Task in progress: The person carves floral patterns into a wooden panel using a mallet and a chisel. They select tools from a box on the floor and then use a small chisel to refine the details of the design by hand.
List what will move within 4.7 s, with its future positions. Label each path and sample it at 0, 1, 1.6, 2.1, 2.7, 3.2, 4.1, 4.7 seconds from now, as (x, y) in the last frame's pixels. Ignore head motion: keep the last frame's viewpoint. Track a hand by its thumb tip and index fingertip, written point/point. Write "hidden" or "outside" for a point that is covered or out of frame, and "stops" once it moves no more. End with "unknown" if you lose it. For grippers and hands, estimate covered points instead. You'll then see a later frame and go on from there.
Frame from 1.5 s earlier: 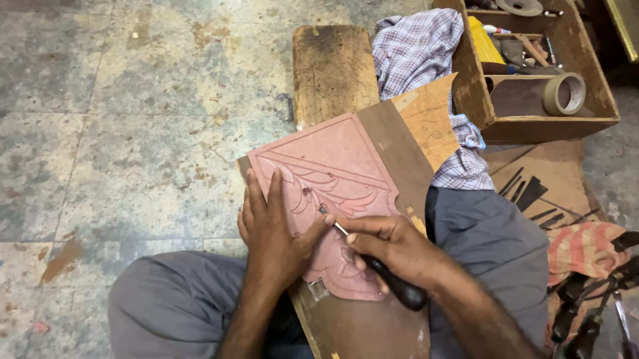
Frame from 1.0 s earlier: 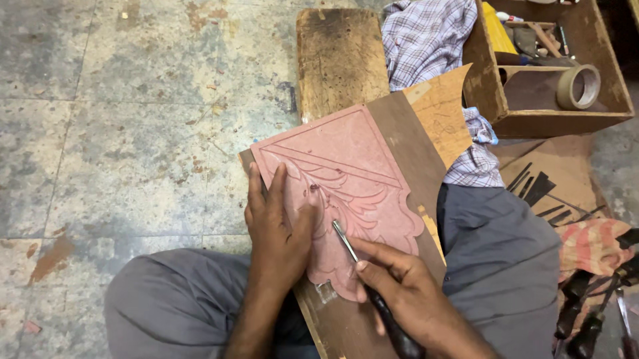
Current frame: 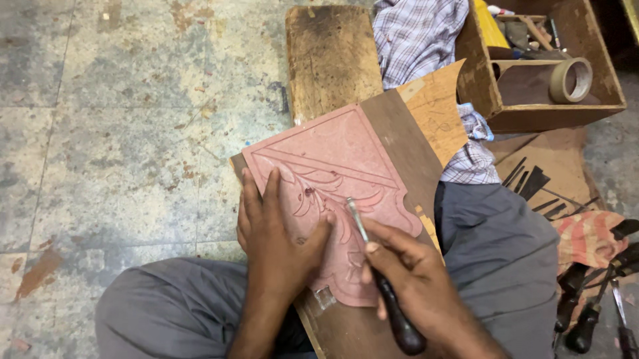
small black-handled chisel: (382, 279) (377, 292) (370, 285) (372, 282) (390, 265) (367, 301) (365, 295) (366, 296)
left hand: (330, 220)/(271, 169) (343, 240)/(273, 171) (338, 234)/(273, 173) (337, 235)/(270, 174) (326, 220)/(269, 176) (346, 239)/(274, 173) stops
right hand: (369, 250)/(358, 224) (364, 274)/(348, 241) (352, 264)/(334, 233) (357, 261)/(337, 235) (378, 240)/(365, 214) (360, 280)/(348, 247) (357, 274)/(342, 244) (356, 276)/(341, 245)

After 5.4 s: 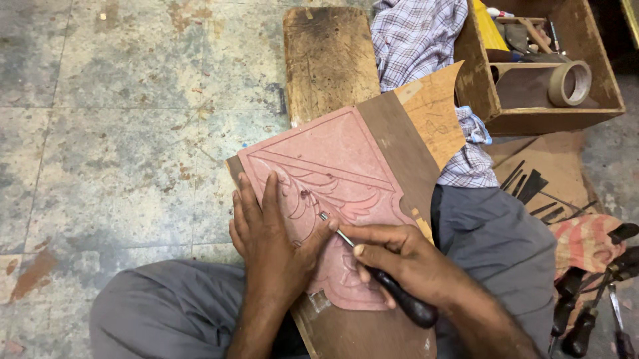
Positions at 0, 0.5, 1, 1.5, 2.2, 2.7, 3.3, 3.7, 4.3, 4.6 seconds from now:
brown plywood backing board: (364, 234) (368, 236) (372, 241) (371, 238) (363, 217) (361, 221) (371, 224) (370, 227) (370, 231) (366, 231)
small black-handled chisel: (374, 270) (409, 286) (404, 291) (389, 292) (377, 283) (379, 278) (342, 300) (342, 297) (348, 298) (345, 289)
left hand: (334, 226)/(268, 175) (333, 237)/(329, 219) (339, 242)/(340, 223) (334, 248)/(338, 229) (340, 240)/(265, 177) (336, 235)/(259, 175) (333, 236)/(267, 175) (331, 233)/(265, 175) (330, 233)/(266, 178) (327, 229)/(264, 180)
right hand: (358, 250)/(336, 232) (399, 266)/(380, 238) (392, 271)/(377, 242) (376, 273)/(360, 244) (360, 267)/(343, 244) (363, 258)/(344, 233) (339, 279)/(334, 247) (338, 276)/(330, 246) (339, 272)/(330, 243) (338, 265)/(327, 239)

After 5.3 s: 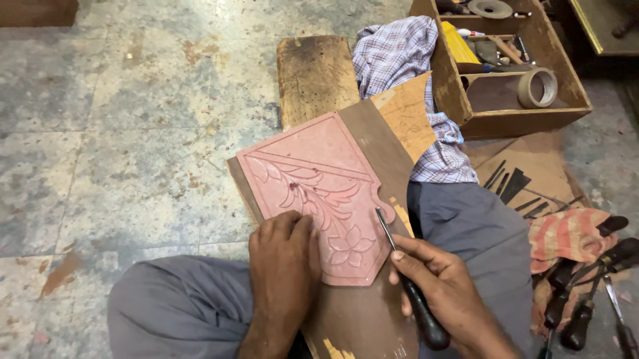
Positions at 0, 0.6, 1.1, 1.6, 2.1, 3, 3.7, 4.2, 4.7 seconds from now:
small black-handled chisel: (407, 281) (417, 295) (419, 300) (419, 300) (414, 296) (415, 294) (424, 284) (446, 274) (459, 290)
left hand: (314, 234)/(309, 217) (314, 219)/(309, 213) (311, 215)/(307, 210) (307, 222)/(306, 219) (294, 221)/(299, 199) (295, 221)/(301, 215) (311, 250)/(264, 227) (375, 265)/(336, 217) (230, 145)/(196, 126)
right hand: (397, 258)/(386, 243) (412, 276)/(400, 257) (414, 283)/(402, 265) (413, 282)/(402, 267) (406, 277)/(397, 266) (408, 277)/(397, 264) (415, 264)/(407, 250) (440, 258)/(429, 240) (452, 275)/(447, 255)

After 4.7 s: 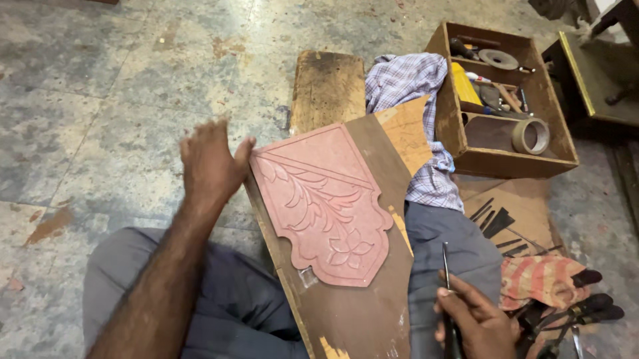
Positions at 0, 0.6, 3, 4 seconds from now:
pink carved floral panel: (321, 201) (326, 202) hidden (312, 212)
small black-handled chisel: (448, 314) (435, 285) (497, 300) hidden
left hand: (251, 142)/(222, 121) (271, 165)/(256, 149) unknown
right hand: (443, 298)/(440, 279) (415, 274)/(421, 265) (515, 288)/(519, 296) (608, 341)/(613, 337)

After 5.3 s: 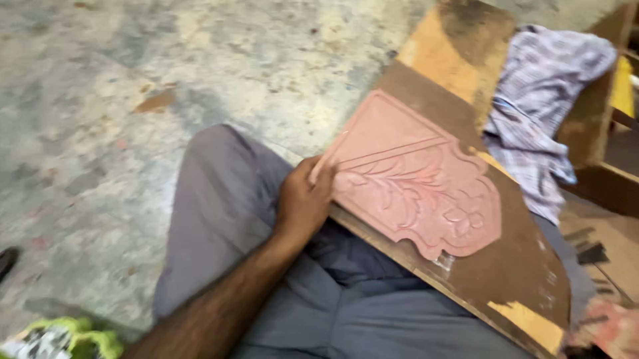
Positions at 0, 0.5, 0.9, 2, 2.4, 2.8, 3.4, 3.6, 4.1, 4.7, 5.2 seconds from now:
pink carved floral panel: (407, 177) (441, 190) (441, 191) (436, 184) stops
brown plywood backing board: (449, 194) (471, 194) (472, 197) (465, 186) stops
long gouge with dark brown handle: hidden outside (440, 326) (437, 322) (426, 312) (435, 309) (428, 322) (429, 322) (435, 324) (433, 320) (435, 319)
left hand: (330, 167)/(326, 162) (425, 223)/(429, 205) (439, 236)/(435, 177) (447, 253)/(439, 172) (444, 251)/(436, 173) (445, 244)/(436, 175) (445, 264)/(443, 176) (444, 264)/(444, 177) (446, 264)/(442, 177) stops
right hand: (596, 222)/(608, 200) outside/(512, 346) (432, 332)/(442, 304) (430, 337)/(439, 305) (416, 318)/(428, 288) (429, 314)/(435, 284) (423, 334)/(439, 303) (424, 335)/(439, 303) (426, 332)/(438, 303) (427, 331)/(435, 305) (431, 331)/(438, 305)

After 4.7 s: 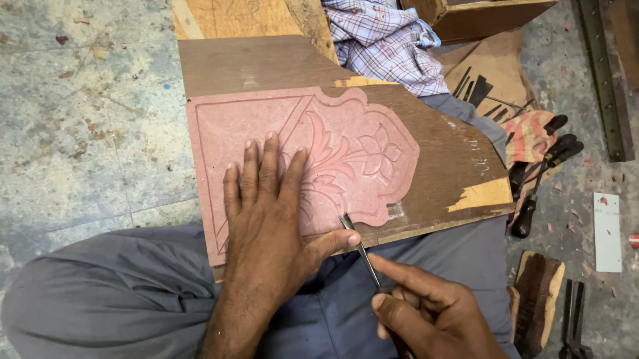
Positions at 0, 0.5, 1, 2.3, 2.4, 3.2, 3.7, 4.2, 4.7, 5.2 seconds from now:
long gouge with dark brown handle: (380, 289) (381, 288) (376, 284) (386, 283) (378, 288) (372, 291) (370, 282) (387, 256) (383, 271) (370, 299)
left hand: (357, 242)/(297, 150) (359, 241)/(297, 151) (357, 239)/(293, 151) (323, 204)/(288, 155) (314, 195)/(288, 154) (356, 247)/(291, 151) (354, 238)/(287, 155) (344, 218)/(283, 159) (328, 210)/(283, 156) (358, 246)/(293, 156)
right hand: (382, 308)/(374, 269) (385, 306)/(376, 268) (375, 295)/(368, 259) (387, 287)/(378, 248) (380, 301)/(371, 256) (369, 297)/(364, 261) (369, 294)/(360, 253) (383, 254)/(360, 225) (386, 282)/(374, 242) (366, 310)/(365, 264)

